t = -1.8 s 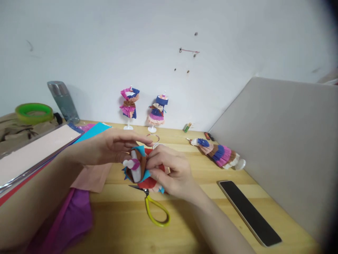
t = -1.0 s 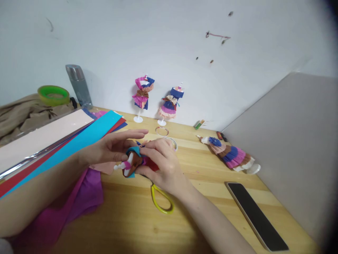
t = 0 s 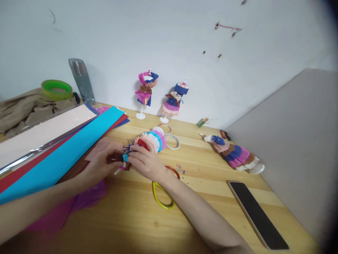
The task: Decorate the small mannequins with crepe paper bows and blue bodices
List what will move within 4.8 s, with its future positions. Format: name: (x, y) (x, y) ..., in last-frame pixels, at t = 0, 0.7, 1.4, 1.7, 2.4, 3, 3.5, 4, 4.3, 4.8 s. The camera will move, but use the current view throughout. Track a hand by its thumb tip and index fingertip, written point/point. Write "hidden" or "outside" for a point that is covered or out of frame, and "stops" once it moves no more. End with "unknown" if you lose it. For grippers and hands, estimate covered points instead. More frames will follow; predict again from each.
small mannequin in red, peach, turquoise and pink ruffled dress: (145, 145) (147, 148) (143, 149) (143, 152) (145, 156) stops
white tape roll: (172, 142) (172, 142) (172, 142) (171, 143) (175, 136) (174, 139) (176, 156) (186, 150) (180, 135) (168, 115)
right hand: (130, 161)/(126, 160) (127, 170)/(124, 170) (134, 165)/(129, 162) (176, 145)/(172, 143) (182, 143)/(180, 145) (175, 148)/(175, 149) (180, 147)/(179, 145) (206, 136)/(191, 140) (210, 142)/(202, 134) (170, 195)/(158, 180)

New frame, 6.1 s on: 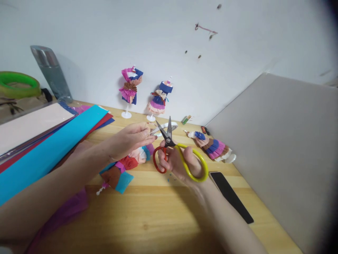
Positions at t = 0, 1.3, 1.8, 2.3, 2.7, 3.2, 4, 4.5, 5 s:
small mannequin in red, peach, turquoise and pink ruffled dress: (131, 161) (131, 161) (131, 161) (131, 161) (131, 161) (131, 161) (131, 161) (131, 161) (126, 155)
white tape roll: (164, 129) hidden hidden (168, 147) (169, 146) (166, 148) stops
scissors with yellow and red handles: (174, 150) (165, 203) (158, 201) (153, 209) stops
thin strip of white tape: hidden hidden hidden hidden hidden hidden (123, 181) (119, 183) (114, 177)
right hand: (188, 145)/(161, 148) (173, 207)/(156, 182) (164, 214)/(156, 188) (180, 152)/(174, 150) (171, 152)/(167, 150) (165, 152)/(163, 143) (129, 177)/(132, 179) (126, 176)/(129, 179) (123, 170)/(124, 176)

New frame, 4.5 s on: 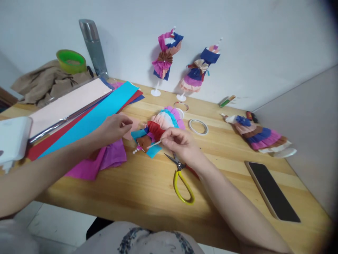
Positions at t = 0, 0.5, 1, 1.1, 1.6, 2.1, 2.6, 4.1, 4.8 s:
thin strip of white tape: (154, 144) (149, 140) (158, 132) (157, 132) (149, 144) (152, 146) hidden (154, 139) (155, 138)
left hand: (132, 125)/(132, 128) (138, 132)/(135, 136) (145, 142)/(143, 143) (145, 142)/(143, 143) (146, 143)/(146, 141) (144, 142)/(144, 138) (145, 138)/(143, 144) (143, 138)/(148, 141) (142, 142)/(146, 142)
right hand: (161, 140)/(163, 143) (156, 137)/(157, 142) (165, 131)/(165, 135) (163, 131)/(164, 135) (154, 141)/(155, 146) (158, 145)/(157, 150) (160, 147)/(157, 152) (158, 141)/(159, 146) (161, 145)/(158, 137)

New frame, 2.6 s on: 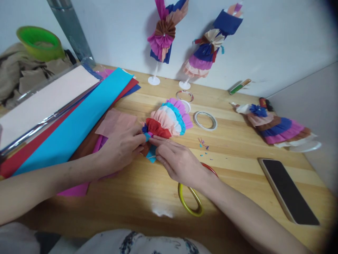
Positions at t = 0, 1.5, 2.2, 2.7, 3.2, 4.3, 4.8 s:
small mannequin in red, peach, turquoise and pink ruffled dress: (162, 126) (163, 127) (161, 125) (164, 129) (166, 129) (168, 130) (169, 130)
thin strip of white tape: hidden (153, 142) (154, 142) (158, 143) hidden hidden (163, 146)
left hand: (142, 143)/(140, 150) (139, 142)/(146, 144) (138, 146)/(144, 145) (142, 149)/(147, 148) (140, 151)/(146, 151) (144, 153)/(150, 152) (147, 151)/(153, 152)
right hand: (161, 155)/(157, 161) (158, 145)/(159, 150) (162, 149)/(157, 140) (166, 154)/(163, 137) (170, 155)/(174, 154) (174, 151)/(174, 149) (170, 146)/(168, 150)

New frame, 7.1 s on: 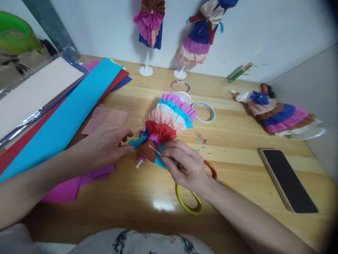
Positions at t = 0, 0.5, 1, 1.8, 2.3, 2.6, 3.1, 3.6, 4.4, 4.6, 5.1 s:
thin strip of white tape: (155, 150) (150, 161) (149, 161) (149, 161) (157, 150) (162, 142) (153, 142) (153, 143) (155, 145) (154, 145) hidden
left hand: (134, 145)/(132, 140) (138, 141)/(136, 148) (146, 144)/(146, 152) (142, 149)/(154, 150) (148, 158)/(155, 151) (152, 158)/(155, 153) (147, 161)/(155, 151) (146, 160)/(153, 153) (148, 159)/(156, 154) (148, 159)/(155, 153) (154, 161)/(160, 148)
right hand: (165, 156)/(161, 159) (160, 165)/(158, 170) (159, 164)/(157, 169) (160, 163)/(158, 170) (164, 164)/(162, 170) (170, 150)/(168, 155) (165, 146)/(162, 150) (165, 146)/(163, 151) (165, 148)/(161, 151) (163, 149)/(159, 150) (160, 153)/(158, 150)

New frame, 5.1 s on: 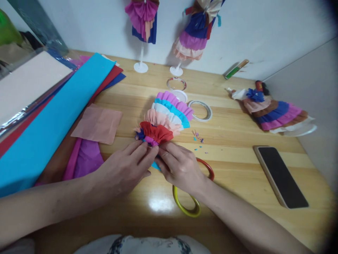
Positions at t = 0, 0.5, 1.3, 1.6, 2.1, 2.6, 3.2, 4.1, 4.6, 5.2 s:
left hand: (150, 164)/(156, 150) (150, 166)/(154, 152) (150, 168)/(153, 150) (150, 170)/(153, 150) (150, 171)/(154, 150) (150, 171)/(154, 150) (152, 167)/(154, 151) (150, 167)/(154, 149) (152, 172)/(154, 150) (154, 175)/(153, 152)
right hand: (157, 156)/(155, 152) (168, 154)/(164, 147) (164, 153)/(163, 149) (166, 156)/(166, 150) (166, 151)/(168, 154) (165, 155)/(164, 151) (167, 157)/(154, 157) (165, 156)/(159, 155) (157, 152)/(156, 149) (158, 157)/(157, 144)

